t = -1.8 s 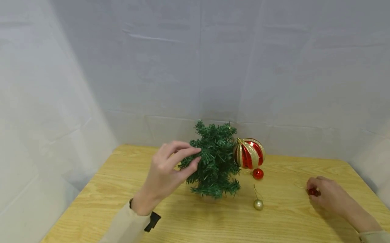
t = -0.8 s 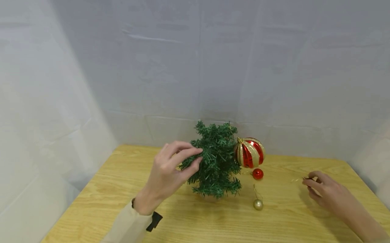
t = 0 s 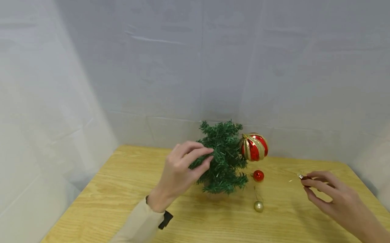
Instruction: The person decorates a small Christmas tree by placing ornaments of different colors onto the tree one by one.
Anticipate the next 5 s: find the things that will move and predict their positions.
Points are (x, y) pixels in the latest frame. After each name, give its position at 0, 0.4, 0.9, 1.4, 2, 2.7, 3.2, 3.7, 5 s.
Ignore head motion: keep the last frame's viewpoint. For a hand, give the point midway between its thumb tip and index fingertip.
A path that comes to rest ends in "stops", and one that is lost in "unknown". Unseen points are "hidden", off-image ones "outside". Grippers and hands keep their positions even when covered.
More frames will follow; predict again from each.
small dark red ball ornament: (306, 181) (298, 184) (288, 184) (279, 184) (267, 185) (255, 189) (255, 191) (260, 196) (233, 195)
left hand: (206, 154) (206, 154) (207, 154) (206, 155) (217, 175) (230, 189) (227, 187) (224, 186) (216, 182)
right hand: (295, 187) (287, 190) (278, 191) (269, 192) (258, 194) (248, 200) (246, 202) (244, 198) (234, 187)

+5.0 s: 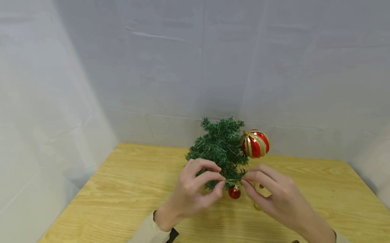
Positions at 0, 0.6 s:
small dark red ball ornament: (235, 192) (221, 184)
left hand: (218, 179) (206, 169)
right hand: (236, 184) (221, 171)

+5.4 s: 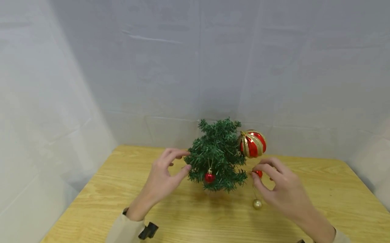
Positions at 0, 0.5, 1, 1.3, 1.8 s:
small gold ball ornament: (257, 204) (257, 204) (257, 204) (259, 205) (258, 215)
left hand: (186, 159) (187, 164) (187, 167) stops
right hand: (246, 174) (256, 186) (248, 203) (249, 205) (246, 215)

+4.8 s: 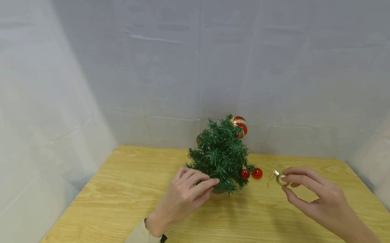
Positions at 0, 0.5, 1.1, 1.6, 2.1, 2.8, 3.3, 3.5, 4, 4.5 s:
small gold ball ornament: (282, 180) (278, 180) (266, 181) (254, 182) (245, 185) (249, 186) (254, 191) (253, 192) (221, 186) (223, 186)
left hand: (211, 182) (211, 183) (211, 183) (213, 182) (223, 182) (218, 180) (217, 181) (218, 180) (214, 176) (205, 166)
right hand: (276, 185) (272, 187) (261, 188) (250, 190) (240, 194) (242, 194) (236, 192) (231, 187) (227, 184) (224, 171)

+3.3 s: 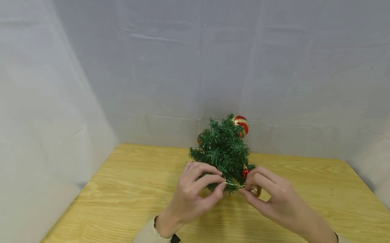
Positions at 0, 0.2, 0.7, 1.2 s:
small gold ball ornament: (255, 191) (254, 192) (222, 185) (224, 186)
left hand: (218, 180) (219, 179) (215, 175) (206, 165)
right hand: (238, 192) (232, 186) (228, 184) (225, 171)

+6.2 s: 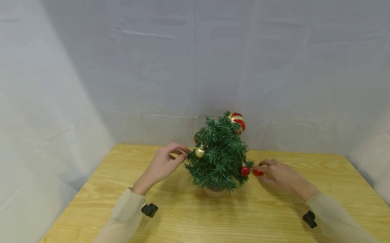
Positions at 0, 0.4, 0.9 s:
shiny red ball ornament: (258, 171) (265, 174) (274, 183)
right hand: (249, 171) (254, 173) (263, 181)

